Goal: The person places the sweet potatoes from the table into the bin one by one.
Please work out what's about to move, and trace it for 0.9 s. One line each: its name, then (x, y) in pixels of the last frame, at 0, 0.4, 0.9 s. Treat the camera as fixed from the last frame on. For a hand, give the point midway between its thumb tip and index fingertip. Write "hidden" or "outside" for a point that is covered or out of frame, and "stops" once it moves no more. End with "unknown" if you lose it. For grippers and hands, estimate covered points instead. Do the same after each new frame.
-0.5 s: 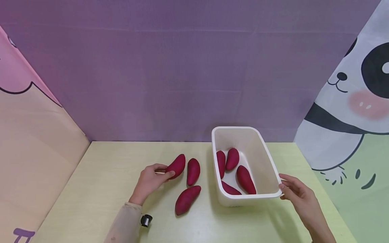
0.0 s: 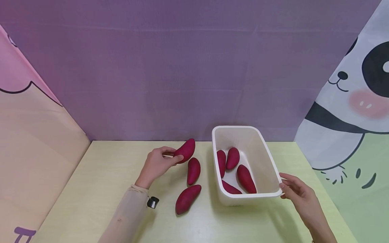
purple-red sweet potato: (185, 151) (201, 137) (228, 127)
left hand: (176, 154) (191, 140) (215, 129)

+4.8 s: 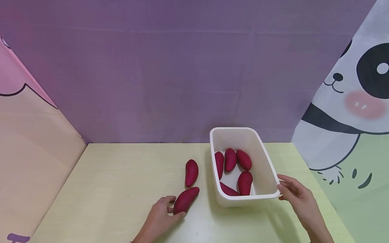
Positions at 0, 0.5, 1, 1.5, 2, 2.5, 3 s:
long purple-red sweet potato: (186, 200) (187, 201) (187, 201) (184, 190) (179, 162) (205, 138) (231, 129)
left hand: (177, 203) (177, 204) (177, 205) (174, 193) (168, 167) (192, 142) (217, 131)

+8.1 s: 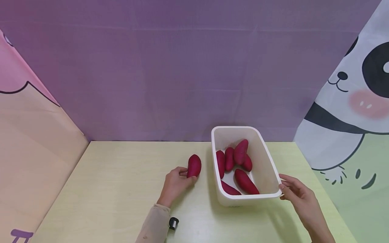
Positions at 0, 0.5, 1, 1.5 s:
purple-red sweet potato: (194, 167) (196, 150) (214, 132) (239, 124)
left hand: (187, 172) (189, 156) (204, 138) (228, 128)

